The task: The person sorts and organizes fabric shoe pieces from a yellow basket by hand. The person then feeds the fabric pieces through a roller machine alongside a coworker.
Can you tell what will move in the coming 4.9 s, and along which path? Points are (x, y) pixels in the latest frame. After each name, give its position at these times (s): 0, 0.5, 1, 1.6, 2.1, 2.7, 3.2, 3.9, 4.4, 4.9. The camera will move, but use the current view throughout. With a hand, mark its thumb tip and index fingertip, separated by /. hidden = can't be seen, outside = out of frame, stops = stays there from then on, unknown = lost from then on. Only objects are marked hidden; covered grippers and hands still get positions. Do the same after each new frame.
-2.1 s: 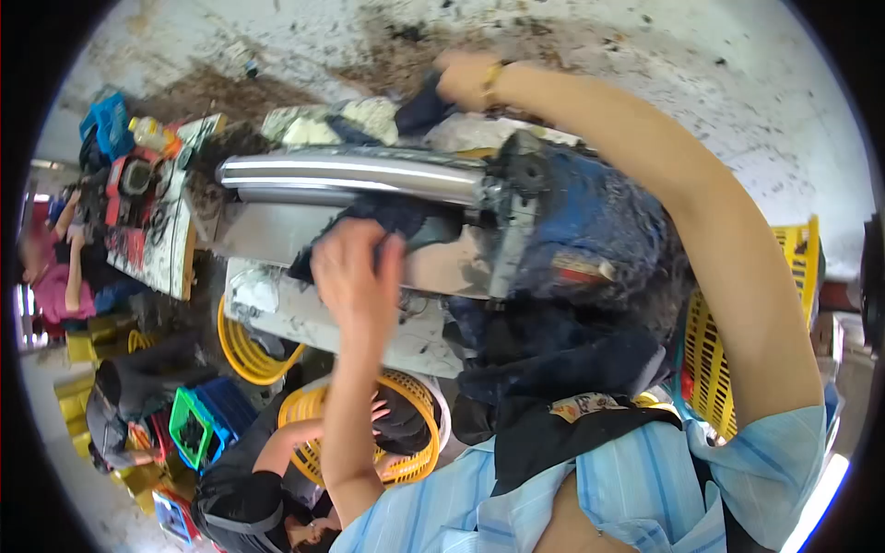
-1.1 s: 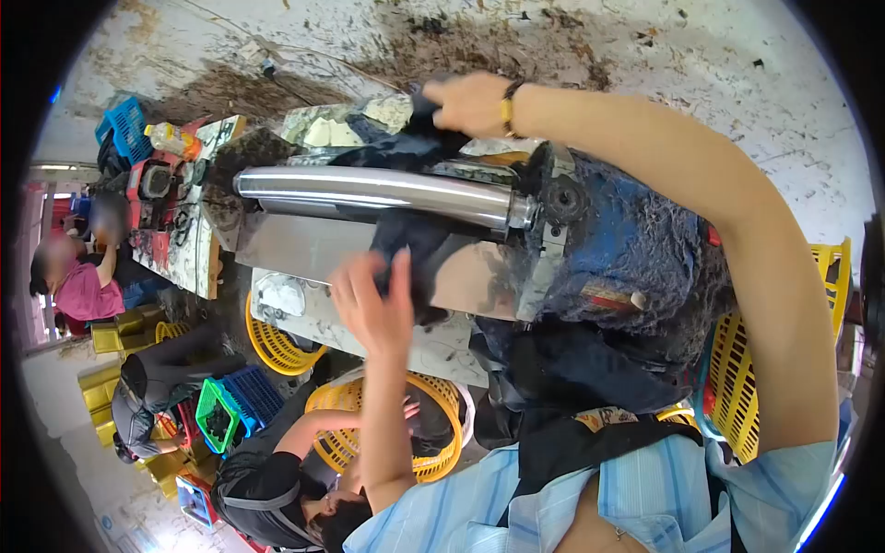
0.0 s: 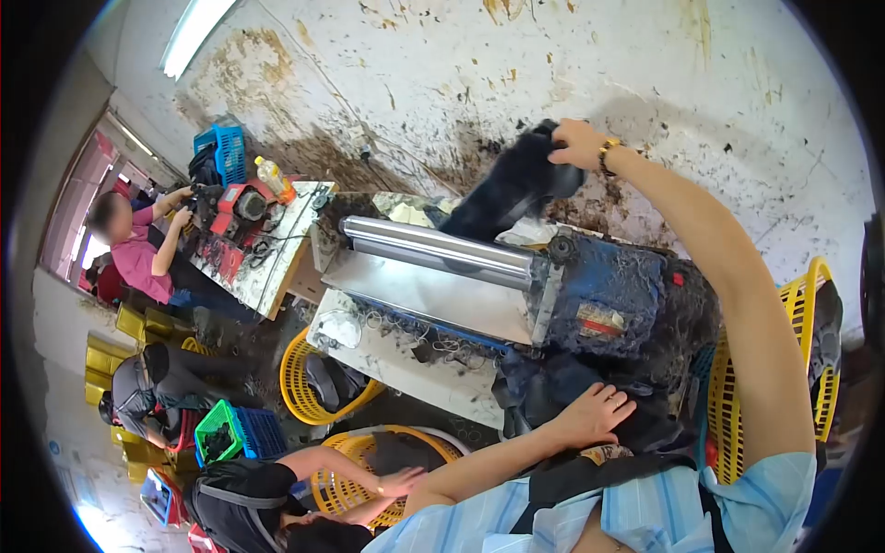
dark fabric shoe piece: hidden hidden (555, 367) (440, 304) (469, 235) (509, 174) (504, 154) (471, 213) hidden hidden
dark fabric shoe piece: hidden hidden hidden hidden (567, 390) (663, 373) (447, 352) (446, 297) (473, 221) (493, 204)
dark fabric shoe piece: hidden hidden hidden hidden hidden hidden hidden (600, 378) (485, 337) (478, 315)
left hand: (613, 441)/(632, 401) (622, 439)/(642, 415) (521, 376)/(512, 365) (593, 410)/(590, 386) (607, 424)/(625, 414) (615, 395)/(616, 379) (376, 349)/(377, 343) (567, 391)/(564, 363) (465, 340)/(460, 336) (457, 311)/(440, 311)

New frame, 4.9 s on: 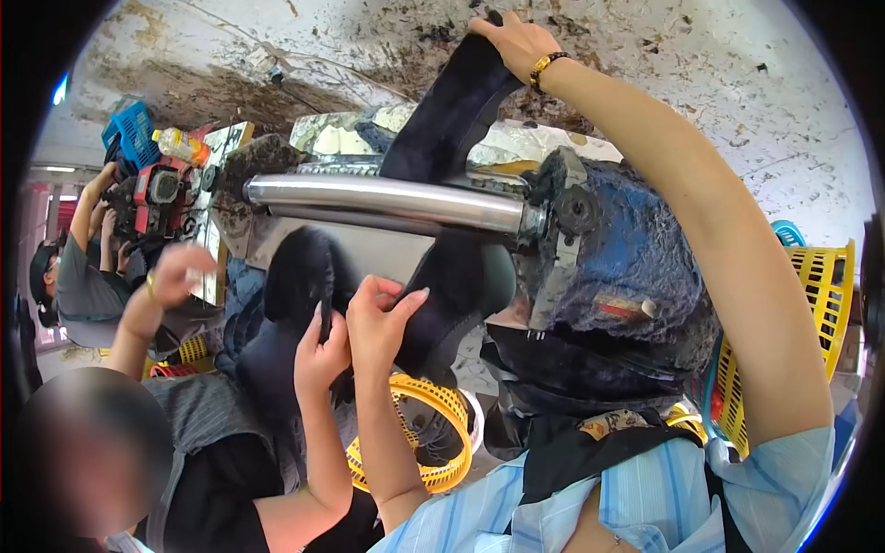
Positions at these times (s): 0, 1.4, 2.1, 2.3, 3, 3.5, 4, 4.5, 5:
dark fabric shoe piece: (449, 297) (535, 99) hidden hidden hidden hidden hidden hidden hidden
dark fabric shoe piece: hidden hidden (506, 345) (442, 326) (422, 288) (457, 118) (471, 129) hidden hidden
dark fabric shoe piece: hidden hidden hidden hidden (608, 391) (457, 329) (432, 270) (426, 238) (458, 105)
left hand: (419, 292)/(395, 295) (606, 417)/(619, 402) (476, 385)/(472, 372) (422, 349)/(421, 343) (599, 413)/(610, 395) (443, 326)/(424, 323) (424, 274)/(399, 282) (549, 334)/(526, 333) (585, 393)/(587, 381)
right hand: (498, 45)/(478, 14) (573, 51)/(585, 33) (858, 314)/(859, 289) (846, 203)/(841, 153) (454, 163)/(445, 155) (506, 32)/(504, 29) (497, 105)/(499, 98) (460, 141)/(465, 115) (502, 31)/(505, 14)

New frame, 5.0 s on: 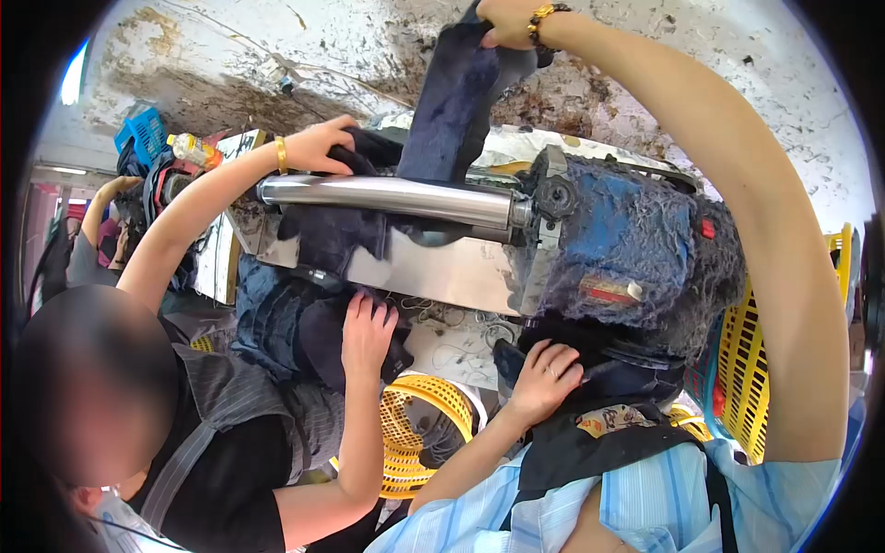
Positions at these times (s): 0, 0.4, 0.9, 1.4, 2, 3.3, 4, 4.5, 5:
dark fabric shoe piece: (454, 111) (515, 72) (440, 114) hidden hidden hidden hidden hidden hidden
dark fabric shoe piece: (595, 373) (591, 372) (455, 320) (417, 262) (426, 177) hidden hidden hidden hidden
dark fabric shoe piece: hidden hidden hidden hidden hidden hidden (439, 335) (413, 268) (428, 234)
left hand: (580, 381)/(580, 368) (583, 391)/(582, 362) (418, 326)/(415, 333) (465, 313)/(447, 316) (541, 322)/(519, 329) (624, 401)/(635, 396) (415, 337)/(410, 337) (562, 387)/(564, 374) (626, 403)/(620, 392)
right hand: (490, 41)/(493, 25) (559, 29)/(559, 24) (480, 139)/(479, 132) (433, 173)/(453, 165) (452, 98)/(451, 77) unknown

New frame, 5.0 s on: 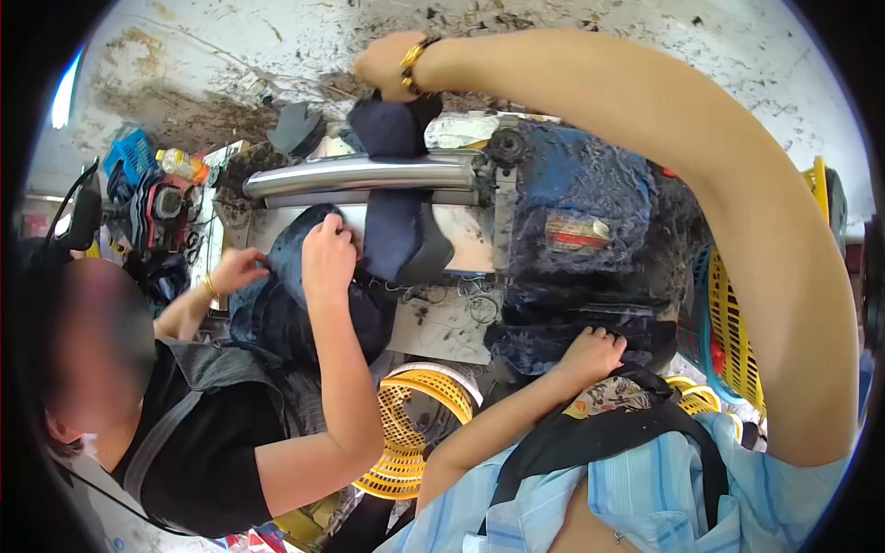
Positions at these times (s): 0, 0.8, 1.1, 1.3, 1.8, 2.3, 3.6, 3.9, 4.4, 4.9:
dark fabric shoe piece: (398, 200) (436, 102) (451, 134) hidden hidden hidden hidden hidden hidden hidden
dark fabric shoe piece: (560, 343) (412, 272) (394, 241) (394, 227) (404, 132) (444, 103) hidden hidden hidden hidden
dark fabric shoe piece: hidden hidden (584, 327) (579, 338) (485, 284) (402, 246) (429, 109) (445, 95) hidden hidden
dark fabric shoe piece: hidden hidden hidden hidden hidden hidden (408, 278) (399, 245) (397, 232) (407, 130)
left hand: (619, 361)/(612, 351) (365, 257)/(368, 259) (553, 346)/(549, 328) (592, 357)/(600, 333) (456, 320)/(440, 314) (376, 266)/(368, 273) (378, 284)/(380, 299) (370, 240)/(357, 251) (598, 354)/(595, 328) (599, 352)/(615, 336)
right hand: (405, 87)/(385, 79) (444, 42)/(432, 39) (406, 159)/(429, 136) (413, 140)/(419, 116) (418, 49)/(423, 28) (454, 42)/(455, 29) (459, 33)/(474, 26) (458, 27)/(461, 20) (404, 141)/(405, 114) (414, 50)/(417, 31)

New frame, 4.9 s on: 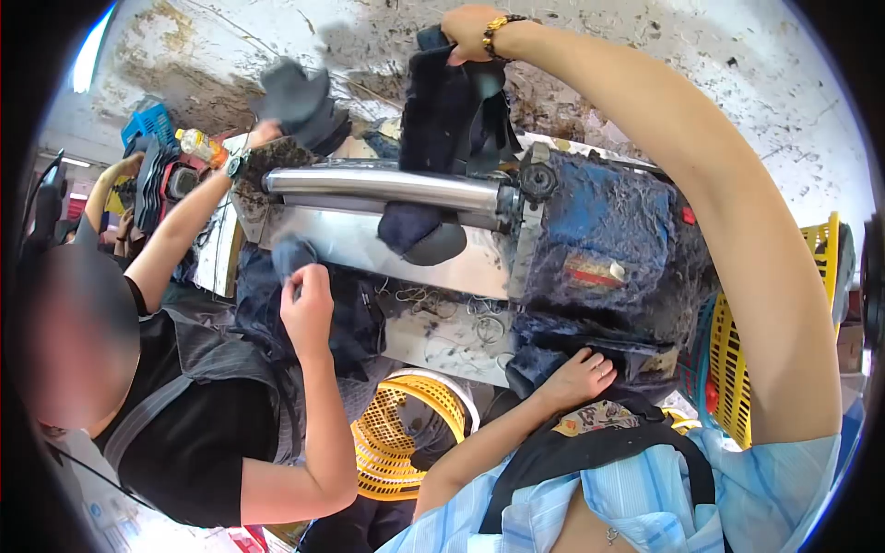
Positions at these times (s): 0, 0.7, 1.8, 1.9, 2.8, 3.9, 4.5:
dark fabric shoe piece: hidden hidden (411, 298) (409, 284) (426, 125) hidden hidden
dark fabric shoe piece: hidden hidden hidden hidden (424, 311) (454, 122) hidden
dark fabric shoe piece: hidden hidden hidden hidden hidden (486, 342) (337, 235)
left hand: (599, 384)/(615, 370) (597, 385)/(607, 371) (379, 331)/(380, 334) (378, 305)/(378, 310) (398, 333)/(400, 332) (477, 364)/(481, 335) (341, 231)/(341, 186)

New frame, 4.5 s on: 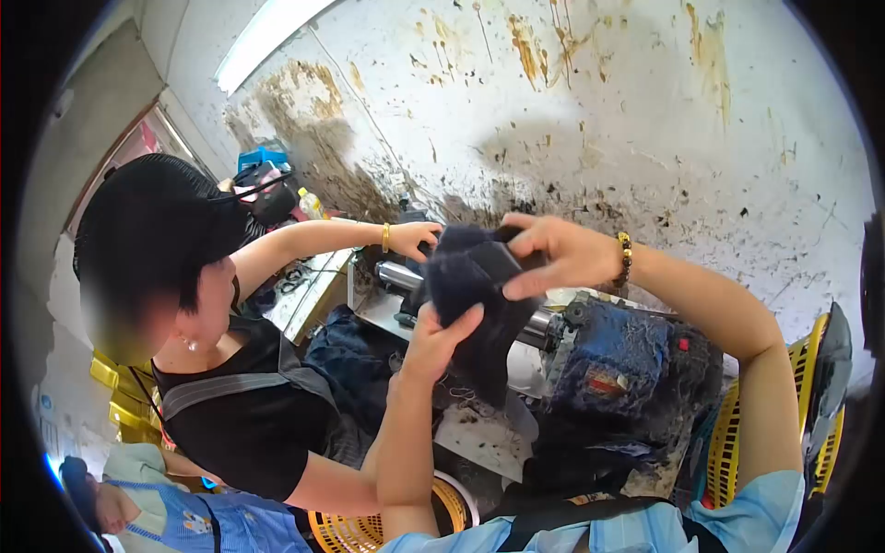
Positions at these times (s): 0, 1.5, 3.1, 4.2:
dark fabric shoe piece: (477, 304) (478, 347) hidden hidden
dark fabric shoe piece: hidden (562, 457) (484, 341) hidden
left hand: (475, 304)/(477, 284) (613, 467)/(612, 443) (597, 470)/(605, 460) unknown
right hand: (515, 296)/(512, 283) (504, 288)/(512, 271) (511, 269)/(514, 252) unknown

